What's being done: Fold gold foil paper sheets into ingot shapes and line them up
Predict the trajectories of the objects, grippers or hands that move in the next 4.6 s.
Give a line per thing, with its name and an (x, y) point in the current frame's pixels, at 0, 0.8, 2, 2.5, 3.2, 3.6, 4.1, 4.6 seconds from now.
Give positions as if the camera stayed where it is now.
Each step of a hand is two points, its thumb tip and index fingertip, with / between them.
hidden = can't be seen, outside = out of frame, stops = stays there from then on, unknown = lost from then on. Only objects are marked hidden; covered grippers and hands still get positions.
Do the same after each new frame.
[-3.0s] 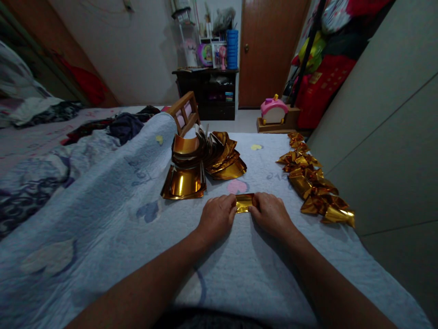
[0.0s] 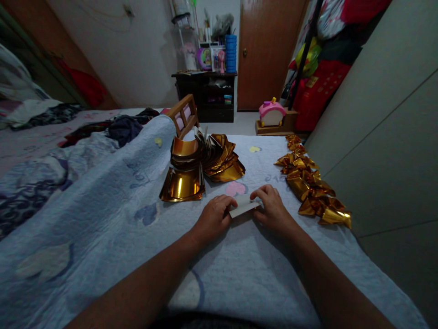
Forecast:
gold foil paper sheet with white backing: (243, 207) (243, 210) (237, 195) (240, 205) (239, 209) (235, 207) (232, 204) (240, 201)
left hand: (230, 215)/(236, 210) (239, 206)/(235, 206) (244, 205)/(244, 193) (236, 198)/(239, 199) (238, 201)/(238, 194) (234, 197)/(225, 188) (233, 197)/(225, 191) (236, 201)/(237, 199)
right hand: (256, 210)/(250, 200) (248, 203)/(251, 204) (238, 217)/(235, 206) (250, 197)/(254, 195) (250, 200)/(254, 190) (250, 211)/(240, 202) (242, 217)/(240, 214) (246, 204)/(251, 205)

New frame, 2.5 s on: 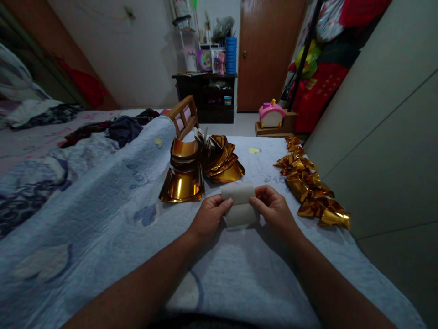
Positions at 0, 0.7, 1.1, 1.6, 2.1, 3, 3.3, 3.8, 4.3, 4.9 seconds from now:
left hand: (236, 199)/(239, 200) (237, 202)/(238, 195) (234, 198)/(224, 189) (233, 198)/(225, 192) (236, 202)/(237, 200) (239, 205)/(237, 200) (239, 206)/(237, 200) (241, 205)/(227, 191) (243, 206)/(242, 200) (242, 206)/(242, 199)
right hand: (250, 198)/(254, 196) (250, 201)/(254, 191) (250, 212)/(240, 203) (242, 218)/(240, 215) (246, 205)/(251, 206) (246, 201)/(254, 189) (248, 199)/(247, 203) (248, 202)/(249, 204) (246, 207)/(248, 208) (248, 206)/(251, 211)

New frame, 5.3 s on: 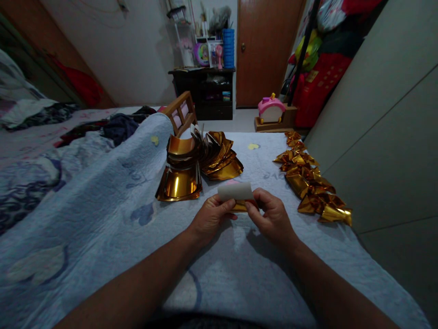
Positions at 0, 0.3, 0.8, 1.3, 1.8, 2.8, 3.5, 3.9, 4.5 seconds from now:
left hand: (239, 202)/(240, 194) (239, 202)/(241, 194) (238, 200)/(241, 194) (238, 200)/(242, 194) (239, 201)/(243, 197) (235, 198)/(235, 201) (232, 201)/(229, 202) (230, 199)/(228, 203) (229, 197)/(228, 195)
right hand: (246, 203)/(249, 209) (247, 204)/(250, 210) (248, 205)/(250, 210) (248, 205)/(247, 208) (247, 207)/(243, 209) (246, 200)/(243, 202) (243, 197)/(244, 203) (242, 198)/(241, 202) (241, 198)/(237, 198)

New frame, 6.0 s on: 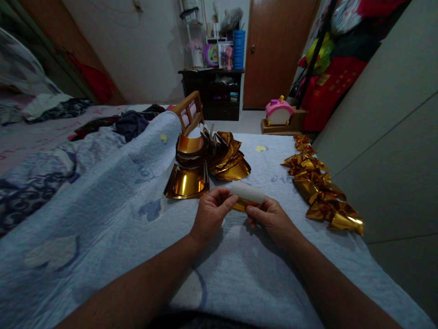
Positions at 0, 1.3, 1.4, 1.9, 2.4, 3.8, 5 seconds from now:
gold foil paper sheet with white backing: (245, 198) (245, 204) (246, 204) (244, 208) (245, 215) stops
left hand: (239, 197)/(235, 195) (239, 200)/(232, 203) (239, 202)/(232, 205) (237, 207)/(239, 190) (237, 211)/(244, 208) (238, 219)/(240, 213) (240, 230)/(241, 215)
right hand: (244, 208)/(241, 200) (253, 201)/(252, 204) (254, 202)/(255, 203) (253, 207)/(250, 201) (254, 209)/(249, 209) (240, 216)/(249, 211) (258, 223)/(253, 220)

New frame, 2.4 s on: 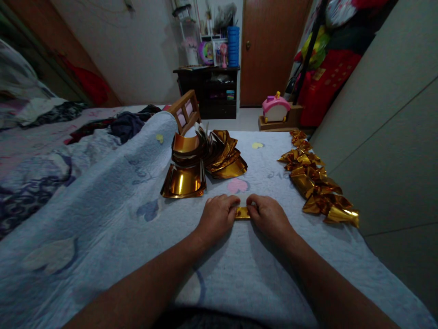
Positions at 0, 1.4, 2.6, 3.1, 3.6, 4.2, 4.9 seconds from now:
gold foil paper sheet with white backing: (242, 212) (238, 214) (240, 213) (241, 208) (243, 203) (242, 199) (246, 201)
left hand: (234, 208)/(241, 205) (235, 216)/(237, 210) (238, 227)/(238, 212) (240, 211)/(241, 212) (238, 207)/(240, 209) (232, 200)/(237, 200) (238, 204)/(245, 203)
right hand: (251, 205)/(246, 206) (237, 213)/(246, 207) (255, 219)/(250, 216) (245, 211)/(246, 216) (249, 207)/(246, 210) (255, 210)/(248, 195) (253, 201)/(251, 207)

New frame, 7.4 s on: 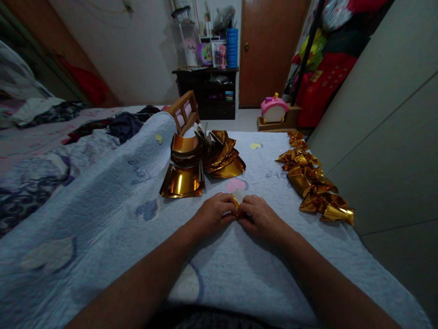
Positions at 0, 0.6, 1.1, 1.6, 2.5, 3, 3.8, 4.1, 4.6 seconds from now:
left hand: (238, 217)/(239, 218) (235, 210)/(235, 213) (235, 209)/(234, 211) (236, 209)/(234, 211) (234, 209)/(235, 210) (234, 209)/(236, 208) (234, 209)/(237, 209) (234, 210)/(236, 210) (237, 211)/(238, 210)
right hand: (241, 219)/(238, 218) (240, 211)/(243, 216) (244, 210)/(245, 215) (244, 209)/(245, 213) (242, 208)/(242, 210) (240, 209)/(243, 206) (245, 211)/(242, 201) (252, 211)/(244, 202) (244, 213)/(246, 208)

